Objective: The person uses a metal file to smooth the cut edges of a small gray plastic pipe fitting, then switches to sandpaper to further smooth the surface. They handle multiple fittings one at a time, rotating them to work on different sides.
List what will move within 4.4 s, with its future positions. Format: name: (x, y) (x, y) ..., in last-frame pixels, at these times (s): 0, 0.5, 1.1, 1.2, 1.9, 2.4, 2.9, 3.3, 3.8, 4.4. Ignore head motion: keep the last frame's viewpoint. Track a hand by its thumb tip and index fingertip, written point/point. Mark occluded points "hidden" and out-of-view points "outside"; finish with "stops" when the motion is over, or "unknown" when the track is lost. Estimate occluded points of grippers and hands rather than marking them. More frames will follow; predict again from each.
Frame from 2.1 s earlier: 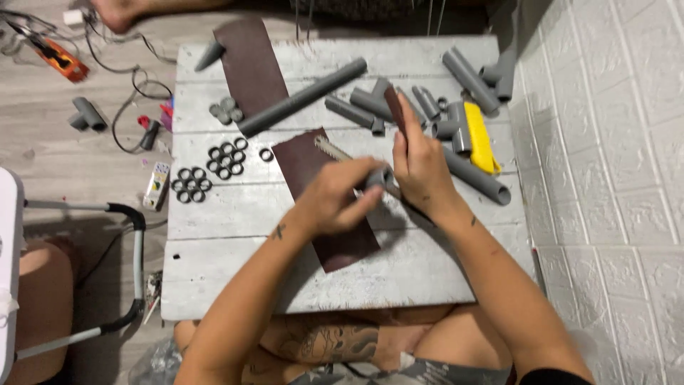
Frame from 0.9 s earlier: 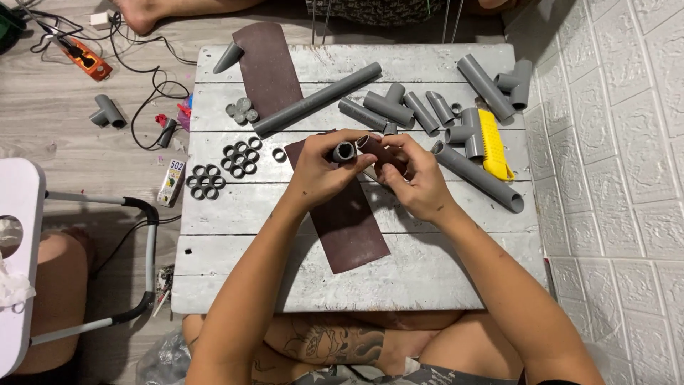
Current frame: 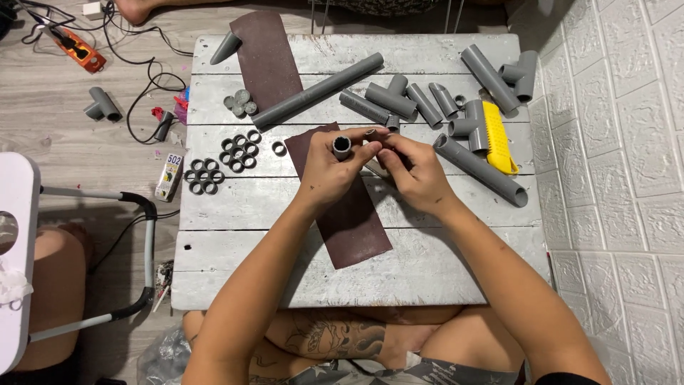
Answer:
short gray plastic pipe piece: (341, 148) (354, 151) (353, 163) (353, 163) (363, 159) (369, 154) (373, 154) (370, 147) (358, 137) (355, 121)
small folded brown sandpaper: (375, 137) (391, 141) (376, 160) (374, 162) (380, 160) (382, 157) (386, 152) (383, 149) (393, 126) (374, 130)
left hand: (389, 141)/(389, 137) (385, 151)/(387, 126) (355, 174)/(365, 164) (355, 176)/(363, 167) (361, 167)/(371, 154) (367, 160)/(370, 148) (369, 160)/(376, 143) (366, 153)/(375, 137) (369, 145)/(373, 125) (370, 134)/(360, 123)
right hand: (383, 148)/(373, 152) (392, 142)/(386, 139) (386, 154)/(377, 151) (385, 155)/(378, 150) (378, 161)/(384, 153) (387, 156)/(386, 154) (392, 156)/(391, 159) (388, 153)/(382, 160) (396, 143)/(388, 107) (383, 150)/(378, 111)

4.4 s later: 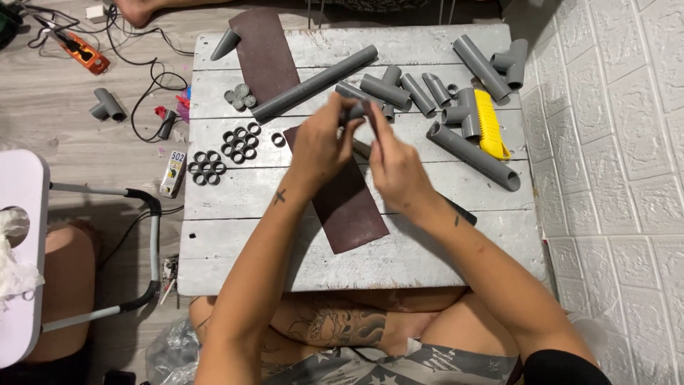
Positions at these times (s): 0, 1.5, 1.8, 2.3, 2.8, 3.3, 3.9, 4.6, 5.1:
short gray plastic pipe piece: (354, 111) (358, 123) (359, 123) (361, 123) (355, 120) (362, 129) (354, 125) (347, 121) (353, 123)
small folded brown sandpaper: (372, 120) (380, 118) (380, 115) (380, 118) (373, 117) (367, 112) (384, 113) (364, 111) (367, 101)
right hand: (381, 139)/(376, 100) (380, 130)/(369, 99) (381, 125)/(373, 98) (386, 132)/(372, 102) (381, 138)/(366, 96) (389, 141)/(362, 104) (413, 121)/(385, 120) (384, 140)/(363, 109) (382, 139)/(364, 105)

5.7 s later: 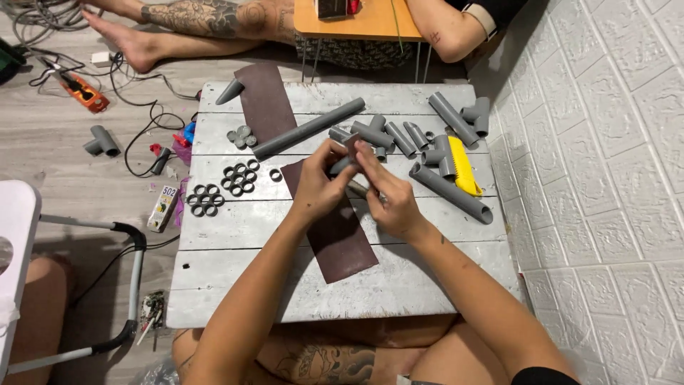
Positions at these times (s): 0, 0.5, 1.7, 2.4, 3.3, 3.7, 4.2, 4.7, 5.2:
short gray plastic pipe piece: (341, 165) (355, 172) (339, 168) (351, 167) (352, 165) (340, 152) (343, 156) (339, 163) (332, 159)
small folded brown sandpaper: (355, 148) (367, 155) (355, 154) (368, 149) (374, 151) (376, 149) (391, 148) (365, 158) (366, 155)
left hand: (359, 168)/(351, 159) (367, 172)/(358, 161) (358, 166)/(353, 158) (366, 173)/(359, 163) (367, 164)/(360, 154) (346, 152)/(344, 143) (351, 155)/(339, 146) (350, 163)/(345, 151) (348, 156)/(350, 152)
right hand: (370, 180)/(356, 150) (373, 179)/(359, 148) (373, 179)/(357, 159) (386, 169)/(371, 141) (392, 165)/(382, 133) (394, 156)/(382, 143) (388, 157)/(384, 135) (366, 171)/(358, 147) (378, 161)/(370, 142)

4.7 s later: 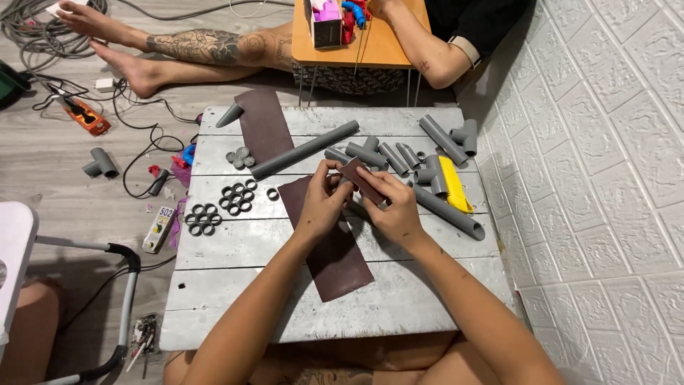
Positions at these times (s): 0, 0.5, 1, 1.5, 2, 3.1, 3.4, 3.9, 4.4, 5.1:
short gray plastic pipe piece: (338, 184) (332, 180) (332, 184) (333, 181) (345, 180) (360, 192) (351, 185) (346, 176) (353, 180) (361, 186)
left hand: (349, 184)/(344, 173) (347, 177)/(348, 173) (355, 182)/(350, 189) (354, 178)/(348, 189) (347, 186)/(361, 183) (360, 199)/(357, 194) (358, 196)/(356, 193) (352, 185)/(354, 172) (361, 188)/(355, 178) (366, 190)/(365, 183)
right hand: (364, 192)/(357, 169) (376, 183)/(369, 165) (379, 188)/(367, 178) (364, 184)/(367, 165) (380, 189)/(371, 165) (373, 202)/(362, 175) (375, 204)/(361, 174) (375, 203)/(365, 171) stops

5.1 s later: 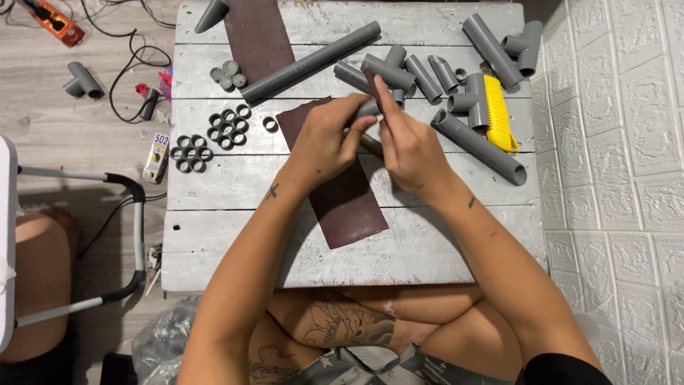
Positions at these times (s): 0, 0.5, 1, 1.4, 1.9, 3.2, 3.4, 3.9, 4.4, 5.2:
small folded brown sandpaper: (374, 90) (372, 94) (378, 95) (370, 99) (366, 98) (368, 96) (374, 106) (381, 101) (380, 90) (379, 87)
left hand: (373, 114)/(372, 104) (373, 111)/(374, 108) (369, 106)/(378, 112) (367, 111)/(372, 116) (366, 113)/(363, 131) (367, 112)/(362, 135) (360, 106)/(364, 117) (374, 112)/(371, 99) stops
right hand: (387, 125)/(377, 81) (388, 127)/(376, 86) (390, 121)/(387, 72) (388, 128)/(375, 88) (385, 128)/(366, 88) (386, 127)/(369, 82) (383, 131)/(369, 83) (391, 122)/(377, 78) stops

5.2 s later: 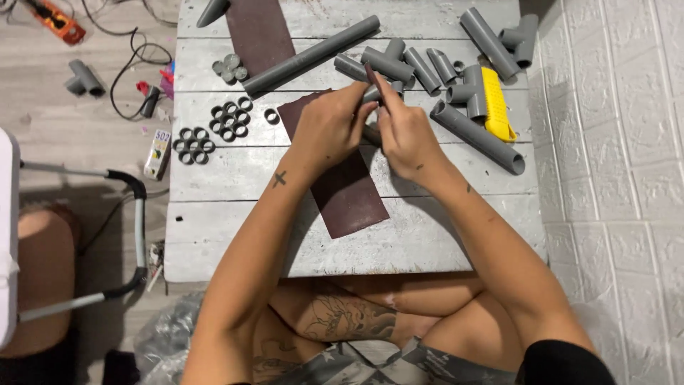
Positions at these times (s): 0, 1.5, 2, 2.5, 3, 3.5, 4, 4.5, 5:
short gray plastic pipe piece: (371, 94) (364, 95) (356, 89) (359, 93) (364, 95) (364, 99) (355, 95) (360, 96) (331, 134)
small folded brown sandpaper: (374, 82) (371, 89) (370, 92) (371, 92) (374, 93) (374, 85) (369, 92) (390, 90) (386, 155)
left hand: (371, 103)/(366, 92) (364, 104)/(359, 94) (363, 100)/(357, 86) (363, 99)/(357, 91) (364, 103)/(360, 96) (369, 103)/(364, 94) (365, 99)/(357, 93) (361, 107)/(357, 91) (271, 177)/(255, 155)
right hand: (386, 118)/(372, 74) (383, 114)/(365, 74) (382, 117)/(365, 75) (381, 117)/(365, 74) (377, 114)/(365, 73) (386, 103)/(375, 70) (381, 108)/(374, 73) (396, 115)/(396, 94) (487, 189)/(483, 183)

